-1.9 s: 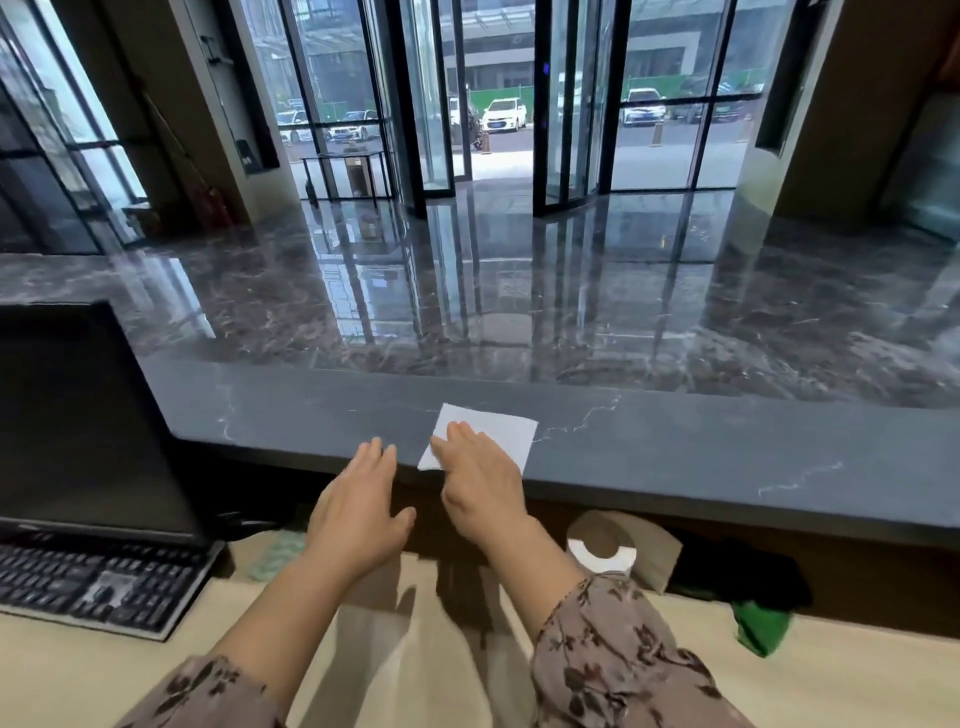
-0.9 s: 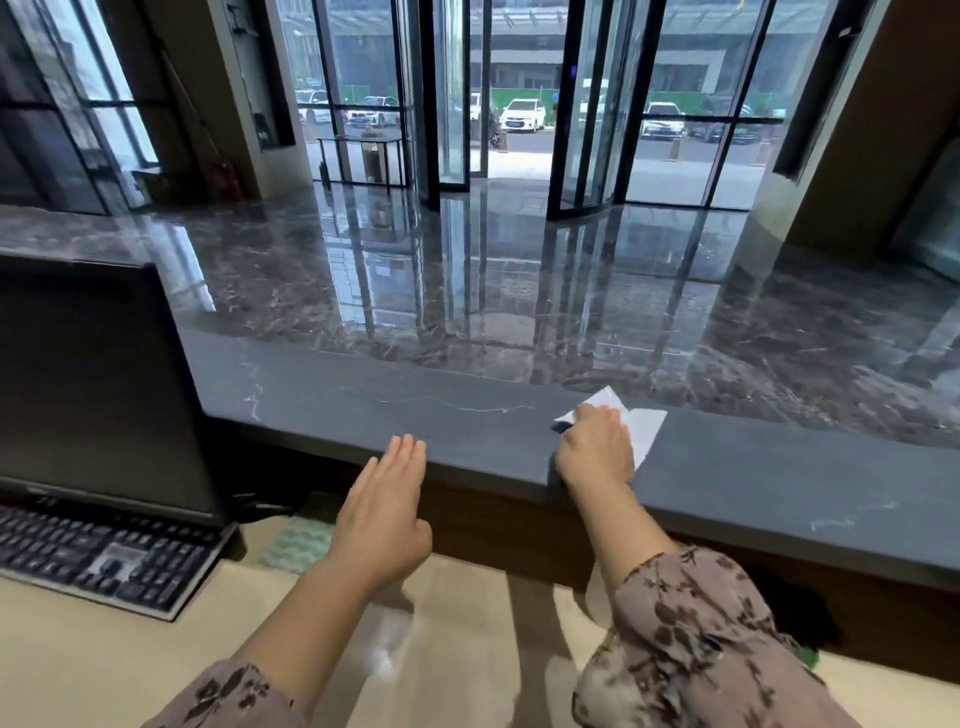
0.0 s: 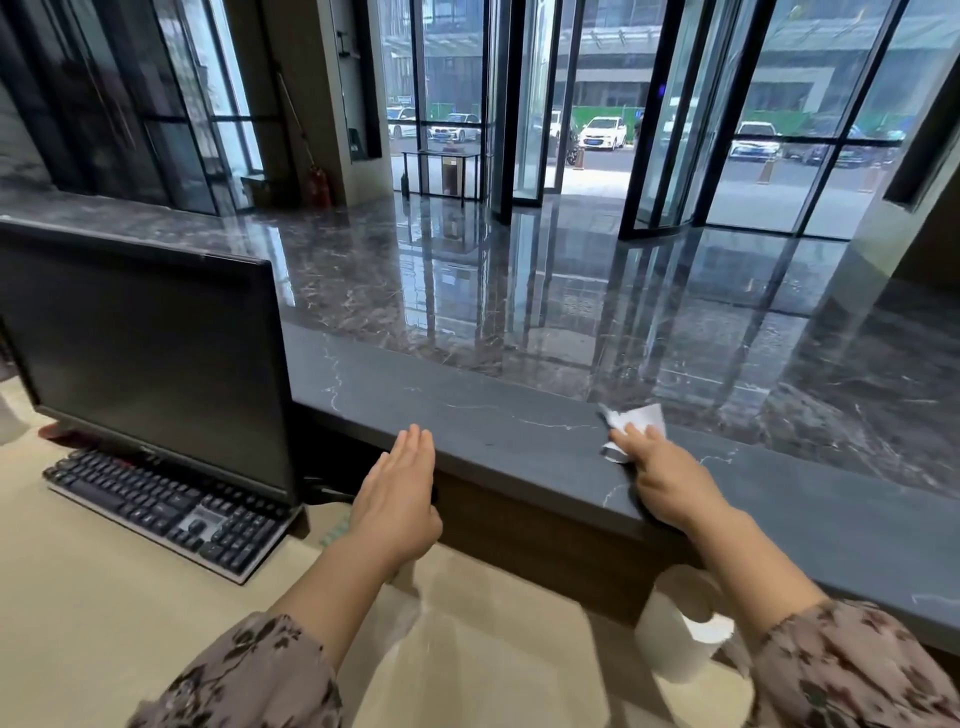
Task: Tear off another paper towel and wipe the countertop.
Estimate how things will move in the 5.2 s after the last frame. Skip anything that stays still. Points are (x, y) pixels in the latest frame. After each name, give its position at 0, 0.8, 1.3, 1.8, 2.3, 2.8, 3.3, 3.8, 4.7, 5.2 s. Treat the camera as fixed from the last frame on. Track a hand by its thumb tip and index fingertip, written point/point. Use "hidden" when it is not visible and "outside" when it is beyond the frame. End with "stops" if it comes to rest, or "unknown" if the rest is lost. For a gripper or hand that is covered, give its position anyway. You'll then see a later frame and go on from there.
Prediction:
white paper towel: (633, 426) (481, 368) (373, 389) (558, 439) (452, 411) (475, 387) (705, 430) (557, 430) (885, 526) (588, 420)
left hand: (424, 492)/(423, 415) (395, 483)/(391, 407) (394, 492)/(401, 420) (392, 503)/(397, 424) (391, 492)/(396, 415) (402, 481)/(413, 405) (484, 491)/(501, 417) (490, 494)/(508, 421) (498, 491)/(509, 426) (513, 502)/(510, 431)
right hand: (646, 465)/(609, 428) (465, 382)/(468, 376) (387, 419)/(361, 404) (578, 476)/(538, 435) (439, 440)/(432, 434) (479, 411)/(462, 399) (714, 471)/(689, 453) (538, 462)/(534, 442) (881, 584)/(858, 560) (565, 452)/(565, 436)

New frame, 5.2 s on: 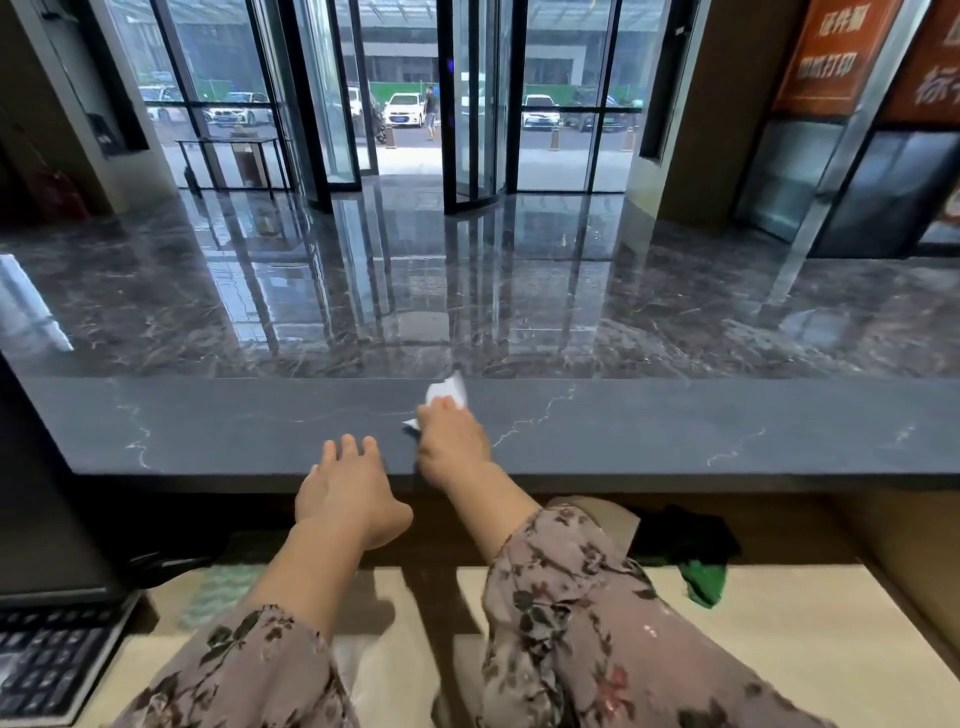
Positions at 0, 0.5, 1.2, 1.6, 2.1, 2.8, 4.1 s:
white paper towel: (444, 398) (581, 377) (601, 417) (697, 432) (889, 421) (759, 380) (874, 435)
left hand: (388, 502)/(368, 431) (401, 505)/(371, 442) (559, 508)/(541, 416) (611, 518)/(598, 426) (604, 516)/(598, 429) (609, 519)/(600, 426) (601, 525)/(600, 431)
right hand: (429, 435)/(426, 419) (601, 411)/(567, 387) (588, 460)/(579, 451) (742, 481)/(684, 434) (887, 458)/(862, 448) (774, 417)/(739, 386) (910, 482)/(859, 435)

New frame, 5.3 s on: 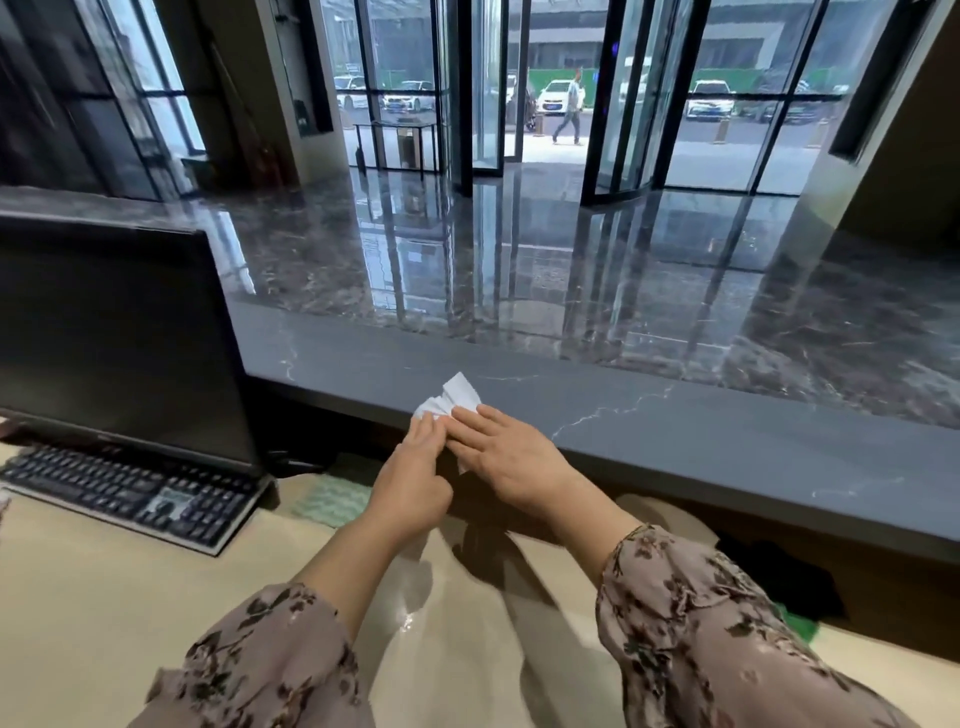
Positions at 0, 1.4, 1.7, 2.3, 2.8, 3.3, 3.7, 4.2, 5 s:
white paper towel: (451, 401) outside outside outside outside outside outside outside outside
left hand: (428, 478)/(444, 408) (854, 575)/(885, 491) (855, 579)/(890, 495) (849, 568)/(880, 496) (852, 573)/(882, 502) (870, 589)/(885, 500) outside outside outside
right hand: (469, 458)/(435, 424) outside outside outside (951, 515)/(927, 506) outside outside outside outside

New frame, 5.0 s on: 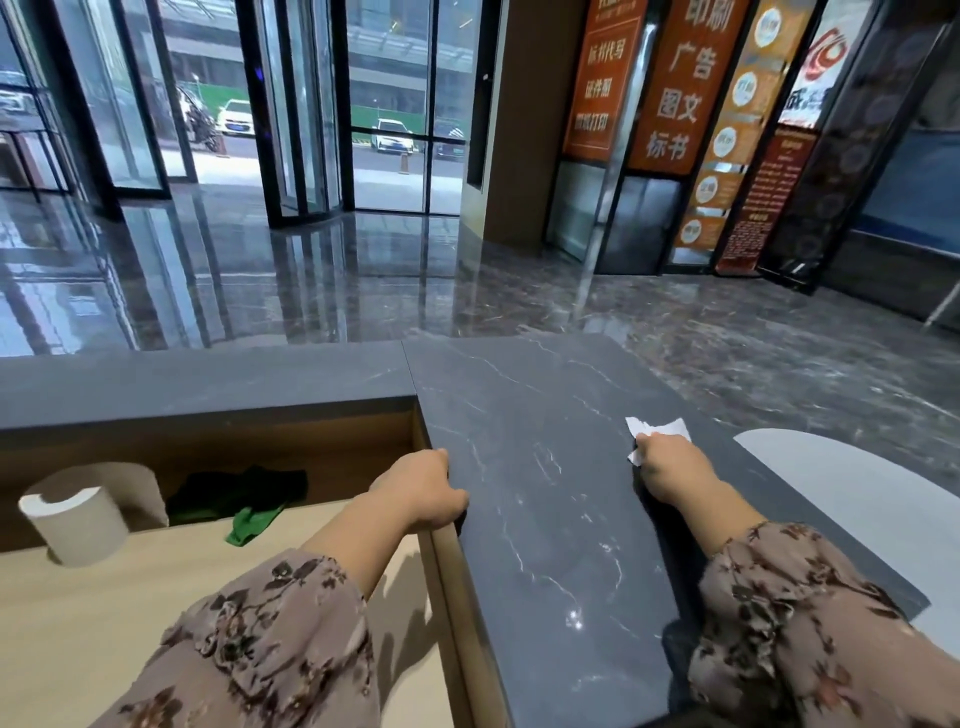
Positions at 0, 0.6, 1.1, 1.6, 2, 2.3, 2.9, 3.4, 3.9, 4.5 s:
white paper towel: (657, 434) (487, 407) (632, 375) (474, 367) (573, 347) (534, 344) (517, 334) (556, 337) (474, 366) (589, 357)
left hand: (465, 495)/(453, 476) (469, 485)/(447, 449) (515, 471)/(466, 439) (516, 471)/(469, 426) (536, 462)/(480, 412) (545, 448)/(491, 397) (543, 454)/(489, 401) (545, 452)/(489, 402) stops
right hand: (651, 459)/(630, 458) (505, 438)/(482, 422) (620, 393)/(616, 397) (493, 389)/(456, 370) (577, 364)/(569, 354) (529, 357)/(522, 351) (529, 351)/(502, 332) (558, 355)/(551, 335) (502, 380)/(471, 363) (588, 376)/(579, 346)

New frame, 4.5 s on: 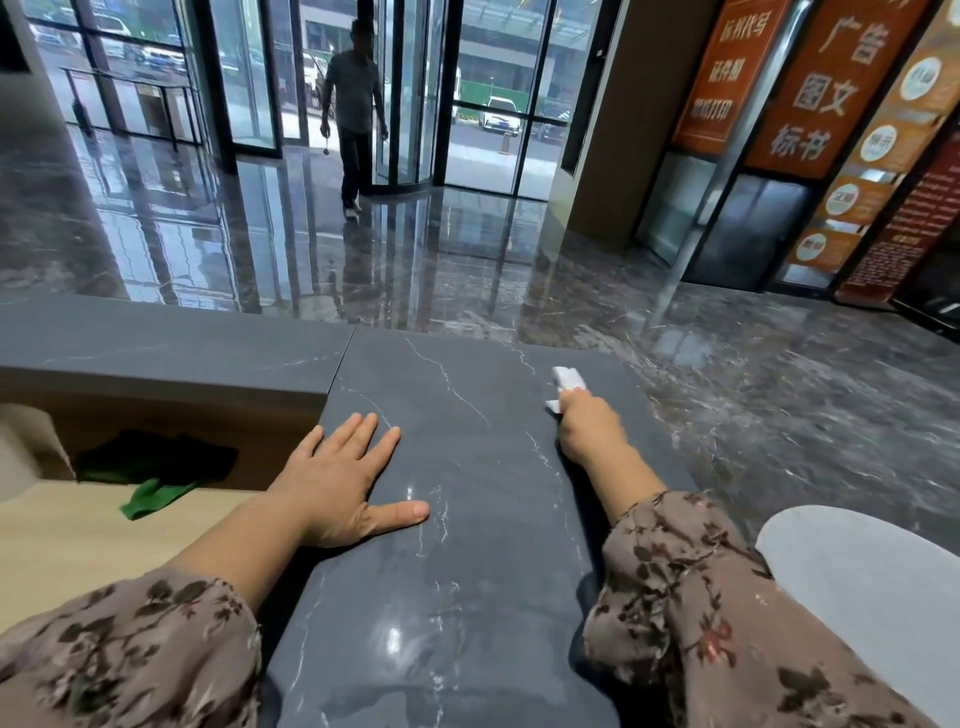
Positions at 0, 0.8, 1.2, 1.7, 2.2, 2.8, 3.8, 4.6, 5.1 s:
white paper towel: (567, 384) (367, 457) (657, 476) (402, 508) (497, 514) (561, 549) (783, 704) outside outside
left hand: (427, 509)/(402, 422) (319, 598)/(333, 510) (362, 538)/(310, 510) (335, 523)/(298, 512) (325, 518)/(315, 515) (290, 555)/(306, 528) (260, 641)/(275, 608) (219, 666)/outside (231, 656)/(295, 661)
right hand: (558, 409)/(559, 367) (392, 508)/(370, 468) (646, 511)/(652, 491) (396, 552)/(399, 517) (516, 576)/(489, 520) (550, 605)/(550, 563) outside outside outside

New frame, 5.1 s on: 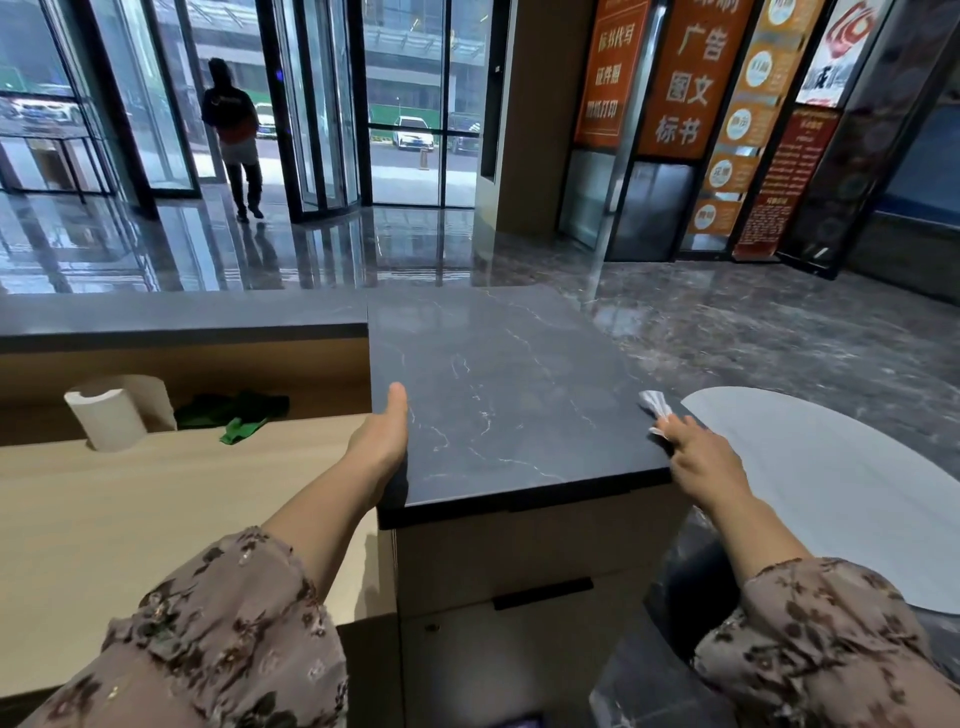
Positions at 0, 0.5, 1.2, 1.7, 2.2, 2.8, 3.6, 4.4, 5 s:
white paper towel: (657, 407) (470, 440) (662, 422) (554, 430) (485, 415) (450, 362) (350, 335) (361, 418) (380, 480)
left hand: (394, 378)/(407, 419) (395, 380)/(401, 425) (404, 391)/(382, 431) (400, 403)/(393, 447) (401, 405)/(393, 448) (367, 345)/(378, 390) (320, 344)/(327, 381) (320, 369)/(345, 402) (319, 440)/(372, 465)
right hand: (686, 451)/(658, 430) (480, 483)/(465, 469) (714, 487)/(663, 444) (570, 466)/(552, 452) (514, 445)/(501, 440) (451, 380)/(448, 357) (377, 334)/(358, 334) (372, 396)/(365, 409) (388, 485)/(362, 500)

